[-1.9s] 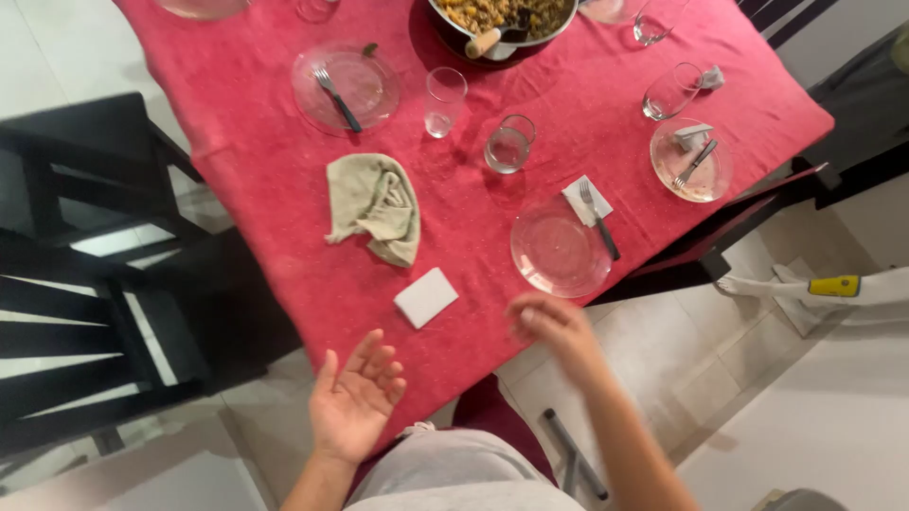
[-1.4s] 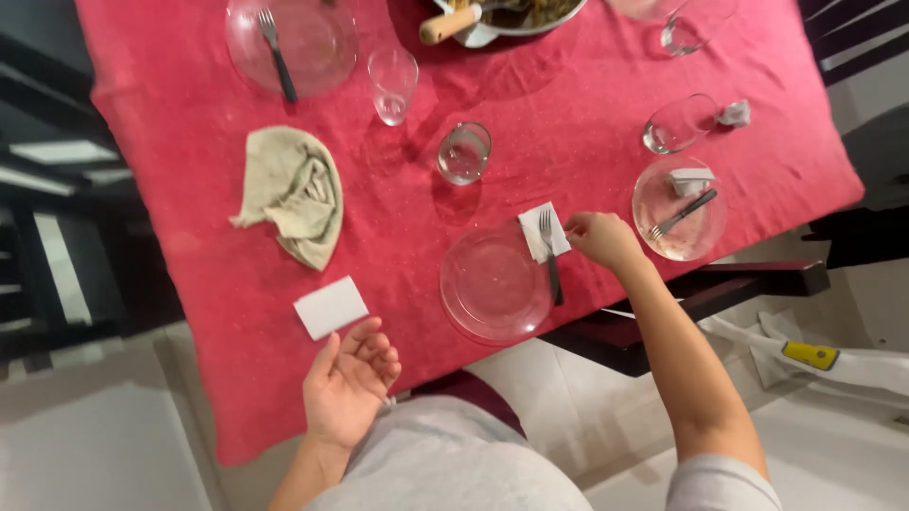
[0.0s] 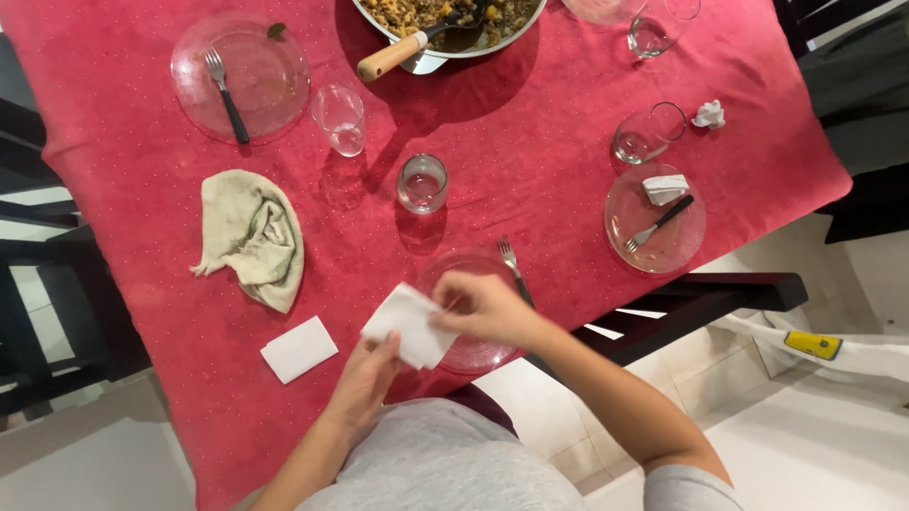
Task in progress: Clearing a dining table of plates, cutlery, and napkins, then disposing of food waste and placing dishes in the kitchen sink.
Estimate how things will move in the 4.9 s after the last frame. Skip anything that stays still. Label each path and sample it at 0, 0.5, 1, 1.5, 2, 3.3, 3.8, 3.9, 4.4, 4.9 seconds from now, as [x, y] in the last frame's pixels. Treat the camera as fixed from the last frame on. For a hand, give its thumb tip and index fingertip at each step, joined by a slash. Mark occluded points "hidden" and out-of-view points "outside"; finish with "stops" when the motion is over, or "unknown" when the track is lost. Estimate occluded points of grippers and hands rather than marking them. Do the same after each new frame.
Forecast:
white paper napkin: [411, 325] [375, 350] [372, 349] [373, 344] [352, 387] [489, 386] [471, 401] [444, 415] [304, 509] [274, 496]
creased white paper napkin: [665, 187] [665, 187] [672, 180] [418, 302] [360, 397] hidden hidden hidden hidden hidden
crumpled white napkin ball: [709, 115] [709, 115] [709, 115] [709, 115] [709, 115] hidden [496, 402] [444, 410] hidden hidden
left hand: [398, 331]/[410, 324] [370, 343]/[375, 321] [369, 343]/[373, 318] [360, 341]/[378, 328] [355, 373]/[366, 352] [508, 360]/[504, 367] [443, 375]/[467, 342] [411, 387]/[428, 355] [294, 482]/[289, 466] [247, 468]/[274, 456]
right hand: [431, 323]/[439, 312] [640, 190]/[660, 180] [666, 185]/[668, 185] [431, 325]/[436, 306] [410, 399]/[403, 372] [737, 48]/[762, 59] [514, 405]/[507, 399] [454, 431]/[451, 425] [311, 368]/[282, 331] [310, 358]/[310, 338]

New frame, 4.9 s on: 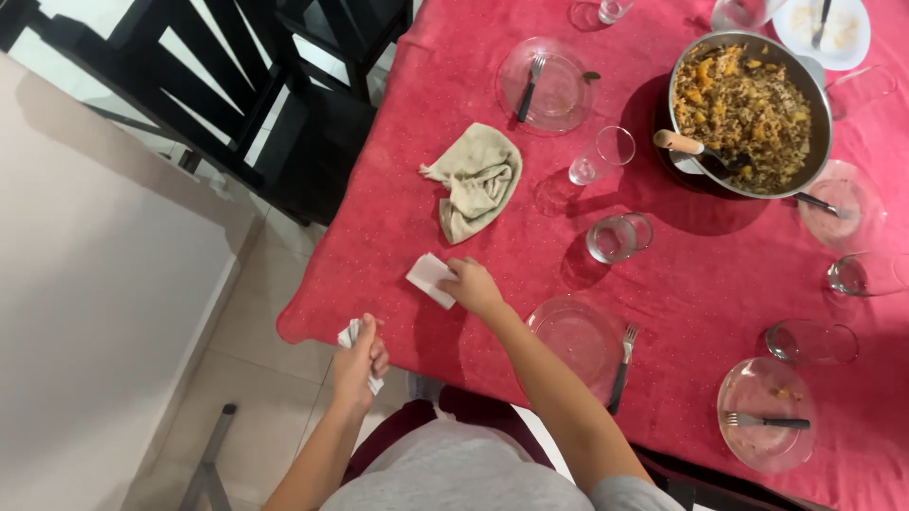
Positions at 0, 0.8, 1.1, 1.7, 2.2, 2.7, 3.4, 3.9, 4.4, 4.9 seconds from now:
white paper napkin: [358, 351] [439, 258] [419, 263] [389, 258] [408, 228] [447, 295] [506, 351] [521, 359] [510, 361] [513, 351]
folded white paper napkin: [432, 280] [466, 283] [450, 282] [413, 271] [419, 249] [450, 316] hidden hidden hidden hidden
clear glass plate: [545, 85] [545, 85] [545, 85] [540, 73] [486, 184] [522, 274] [572, 338] [581, 351] [569, 354] [573, 351]
black-handled fork: [530, 88] [530, 88] [530, 88] [520, 81] [476, 206] [508, 296] [604, 357] [673, 337] [654, 350] [647, 352]
bay leaf: [591, 75] [591, 75] [591, 75] [585, 62] [533, 141] [574, 245] [625, 314] [630, 333] [618, 339] [624, 339]
left hand: [368, 313]/[382, 323] [454, 255]/[452, 249] [438, 252]/[435, 261] [408, 238]/[406, 235] [433, 199]/[428, 184] [481, 283]/[479, 261] [533, 345]/[532, 325] [552, 359]/[547, 335] [531, 358]/[523, 337] [536, 350]/[518, 337]
right hand: [437, 285]/[446, 272] [529, 152]/[525, 155] [547, 123]/[541, 128] [537, 127]/[543, 123] [517, 237]/[523, 232] [525, 325]/[549, 338] [597, 380]/[610, 372] [653, 364]/[658, 358] [619, 390]/[645, 377] [613, 401]/[645, 379]

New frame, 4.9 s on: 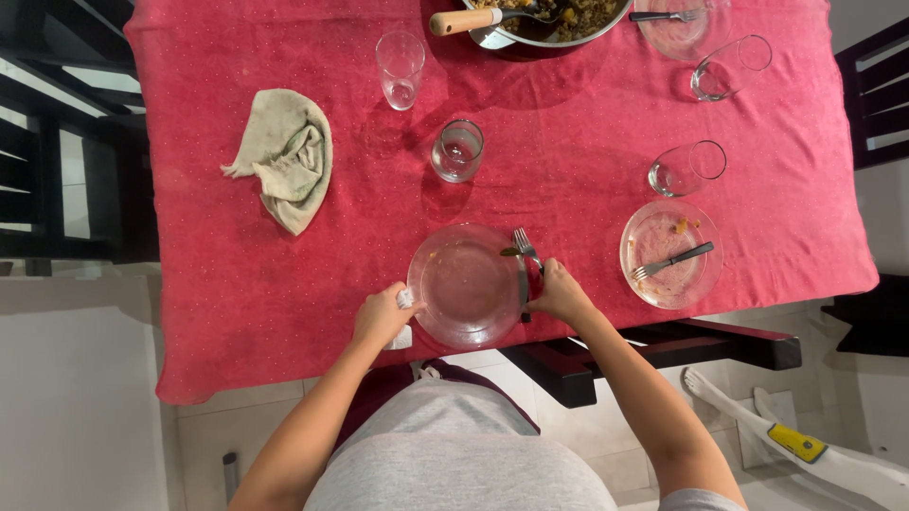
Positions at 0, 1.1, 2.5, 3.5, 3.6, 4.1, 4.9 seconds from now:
white paper napkin: [403, 315] [411, 314] [450, 293] [558, 339] [550, 339] [560, 324] [540, 316]
black-handled fork: [533, 255] [550, 228] [497, 263] [705, 253] [701, 251] [690, 263] [738, 259]
black-handled fork: [523, 280] [549, 227] [496, 260] hidden hidden hidden hidden
bay leaf: [510, 251] [508, 247] hidden [520, 350] [516, 351] [515, 343] [512, 332]
left hand: [423, 305]/[406, 299] [434, 301]/[422, 295] [473, 295]/[470, 270] [571, 316]/[560, 293] [561, 312]/[551, 297] [571, 291]/[562, 285] [550, 284]/[541, 278]
right hand: [520, 315]/[545, 280] [538, 255]/[547, 249] [479, 301]/[492, 297] [713, 268]/[709, 252] [706, 267]/[700, 249] [702, 279]/[703, 262] [716, 282]/[720, 277]

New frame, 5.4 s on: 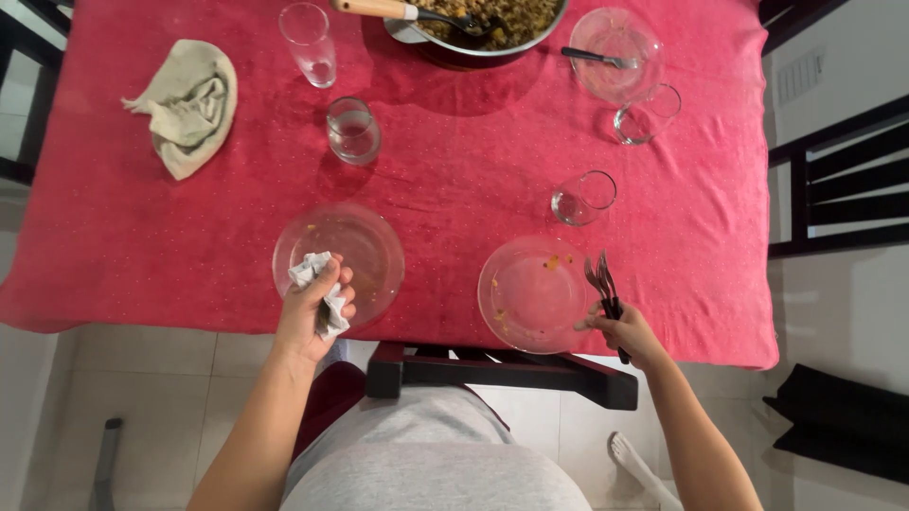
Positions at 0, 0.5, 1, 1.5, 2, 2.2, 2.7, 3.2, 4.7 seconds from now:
white paper napkin: [320, 291] [233, 307] [192, 326] [235, 317] [230, 331] [236, 334] [255, 334] [271, 340] [316, 326]
clear glass plate with food residue: [538, 294] [401, 246] [326, 267] [345, 265] stops
black-handled fork: [608, 297] [468, 222] [385, 239] [387, 233] [371, 229] [361, 240] [334, 282] [343, 288] [345, 326]
bay leaf: hidden hidden hidden hidden [208, 343] [210, 344] [234, 346] [242, 359] hidden
orange food scraps: [552, 263] [406, 205] [328, 228] [327, 228] [327, 228] [325, 232] [299, 298] [314, 309] [311, 319]
left hand: [334, 260]/[338, 257] [241, 273]/[251, 275] [210, 292]/[211, 308] [258, 294]/[252, 307] [235, 295]/[243, 310] [221, 290]/[251, 315] [247, 296]/[263, 315] [262, 311]/[263, 320] [316, 321]/[294, 325]
right hand: [588, 319]/[591, 312] [459, 254]/[460, 245] [374, 266]/[379, 260] [380, 253]/[402, 255] [371, 246]/[380, 235] [363, 257]/[372, 245] [341, 293]/[344, 279] [356, 289]/[352, 279] [354, 339]/[346, 324]

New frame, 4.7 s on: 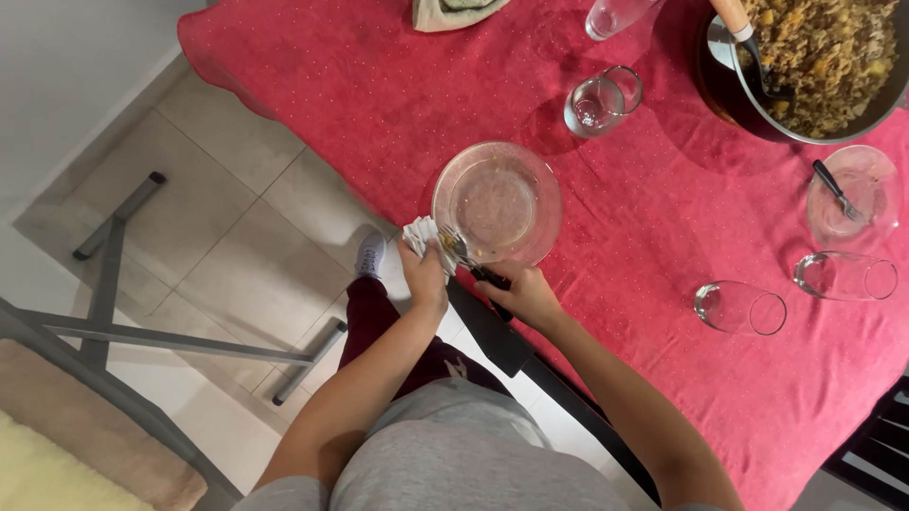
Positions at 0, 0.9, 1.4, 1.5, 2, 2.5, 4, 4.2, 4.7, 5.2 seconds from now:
white paper napkin: [430, 243] [426, 225] [412, 232] [410, 234] [411, 238] [426, 229] [569, 246] [584, 269] [586, 282] [565, 271]
black-handled fork: [476, 268] [490, 247] [513, 225] [494, 219] [483, 203] [516, 179] [764, 342] [744, 322] [758, 315] [759, 316]
bay leaf: hidden [462, 246] [462, 246] [462, 246] [466, 240] [485, 218] [586, 251] [601, 275] [601, 287] [575, 273]
orange food scraps: [450, 241] [442, 222] [427, 234] [426, 236] [427, 239] [440, 232] [570, 259] [580, 280] [581, 291] [560, 282]
left hand: [435, 239]/[412, 228] [425, 215]/[416, 205] [410, 227]/[401, 212] [408, 231]/[400, 215] [409, 234]/[401, 219] [426, 222]/[416, 206] [582, 235]/[583, 229] [601, 257]/[603, 246] [596, 271]/[600, 249] [571, 262]/[573, 233]
right hand: [476, 285]/[478, 267] [493, 268]/[492, 251] [483, 254]/[506, 242] [475, 250]/[496, 240] [462, 240]/[482, 234] [480, 223]/[499, 219] [789, 378]/[785, 371] [784, 355]/[776, 350] [793, 329]/[797, 313] [811, 197]/[808, 198]

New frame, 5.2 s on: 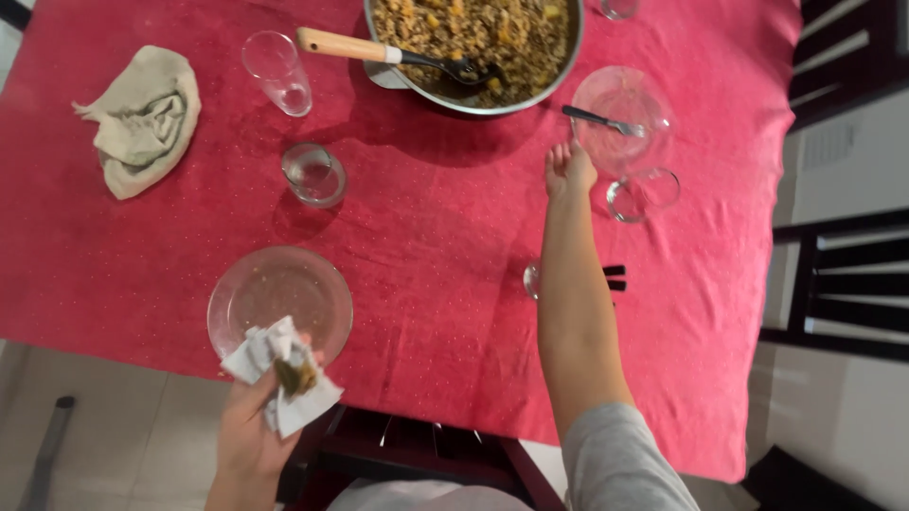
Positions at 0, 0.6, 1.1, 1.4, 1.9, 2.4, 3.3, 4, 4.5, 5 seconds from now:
white paper napkin: [283, 375] [251, 381] [241, 379] [225, 380] [159, 430] [144, 465] [131, 466] [115, 479] [161, 442] [202, 425]
clear glass plate: [622, 121] [623, 113] [666, 48] [659, 34] [381, 247] [280, 335] [274, 327] [264, 334] stops
black-handled fork: [602, 121] [605, 112] [640, 55] [628, 47] [397, 298] [300, 358] [283, 346] [296, 330] [524, 265] [645, 320]
bay leaf: [287, 375] [253, 380] [245, 378] [229, 379] [164, 425] [147, 461] [134, 463] [119, 475] [166, 440] [207, 422]
orange food scraps: [305, 378] [271, 377] [264, 378] [248, 378] [187, 422] [171, 456] [159, 458] [144, 471] [188, 440] [228, 426]
left hand: [277, 366]/[283, 331] [240, 373]/[238, 347] [232, 369]/[235, 337] [215, 372]/[225, 336] [151, 415]/[155, 385] [134, 459]/[128, 431] [121, 459]/[112, 433] [108, 468]/[105, 439] [153, 434]/[163, 399] [193, 419]/[213, 378]
right hand: [570, 141]/[572, 142] [590, 145]/[589, 141] [617, 111]/[628, 103] [634, 111]/[628, 107] [451, 308]/[452, 304] [350, 343]/[352, 338] [331, 341]/[357, 338] [304, 348]/[331, 337] [559, 286]/[559, 272] [680, 326]/[682, 316]

